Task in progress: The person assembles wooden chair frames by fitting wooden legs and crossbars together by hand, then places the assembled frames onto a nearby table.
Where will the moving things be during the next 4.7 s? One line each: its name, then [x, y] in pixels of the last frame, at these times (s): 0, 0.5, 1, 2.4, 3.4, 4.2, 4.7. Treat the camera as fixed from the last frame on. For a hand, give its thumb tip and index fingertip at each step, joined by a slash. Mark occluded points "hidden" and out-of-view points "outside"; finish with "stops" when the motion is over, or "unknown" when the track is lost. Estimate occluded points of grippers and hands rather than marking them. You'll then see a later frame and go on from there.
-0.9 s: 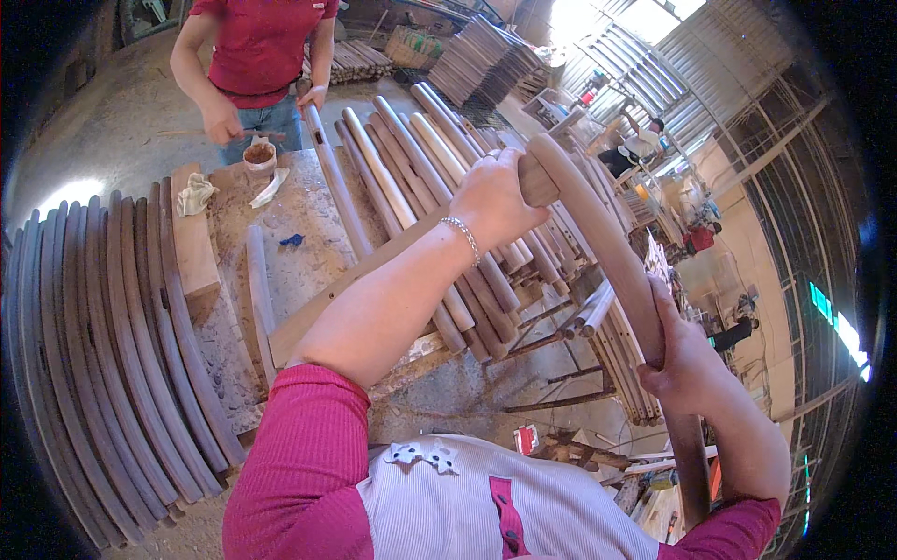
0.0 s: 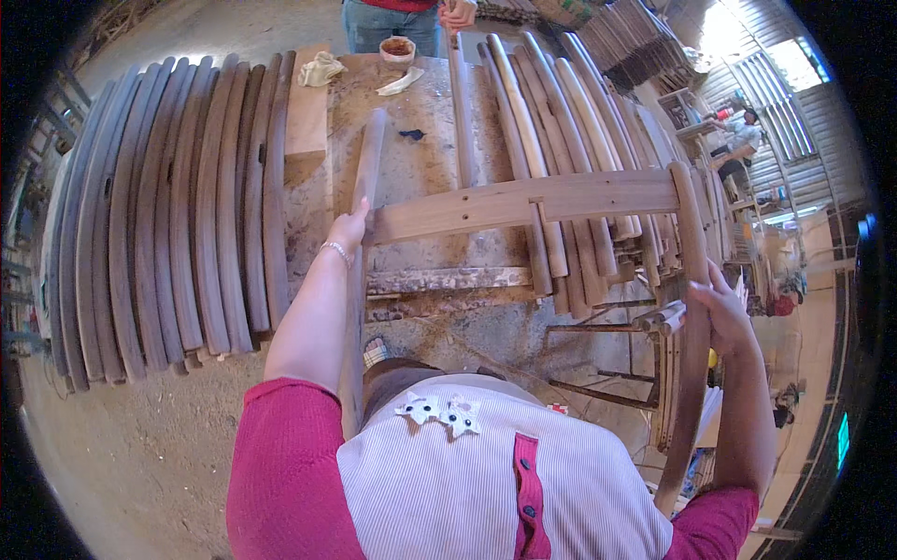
assembled wooden chair frame: [526, 203] [652, 169] [785, 328] [648, 367] [694, 335] stops
left hand: [365, 198]/[357, 222] [440, 44]/[461, 74] [774, 156]/[762, 165] [703, 313]/[705, 292] [491, 453]/[478, 423] [405, 417]/[375, 393] [376, 384]/[358, 351]
right hand: [692, 288]/[694, 260] [793, 353]/[778, 341] [785, 490]/[792, 467] [694, 433]/[702, 434] [630, 393]/[643, 366] [477, 249]/[486, 218] [467, 229]/[485, 212]

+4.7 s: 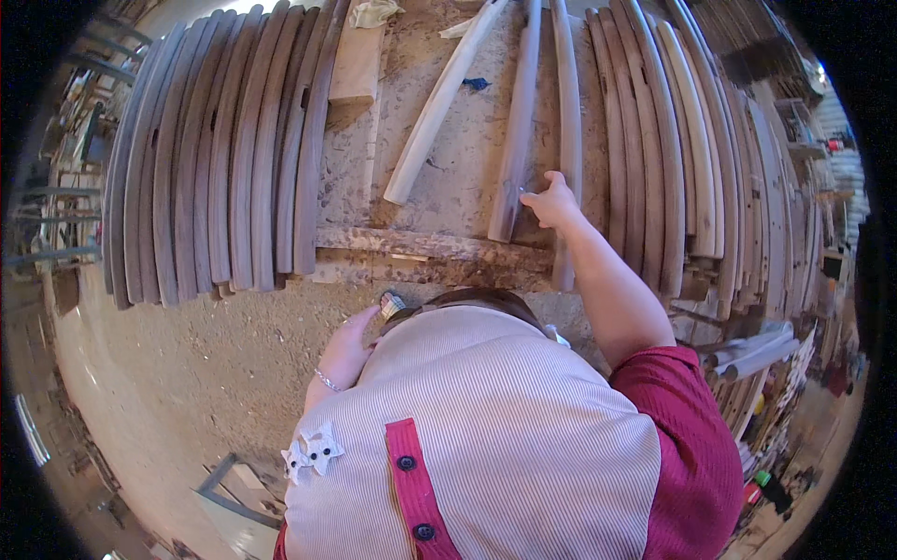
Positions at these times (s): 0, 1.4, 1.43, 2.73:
curved wooden chair leg with slot: [520, 119] [546, 107] stops
left hand: [383, 344]/[374, 307] [356, 301]/[358, 267] [357, 300]/[359, 267] [383, 333]/[365, 305]
right hand: [521, 197]/[550, 180] [552, 196]/[534, 200] [551, 197]/[534, 201] [470, 213]/[469, 173]

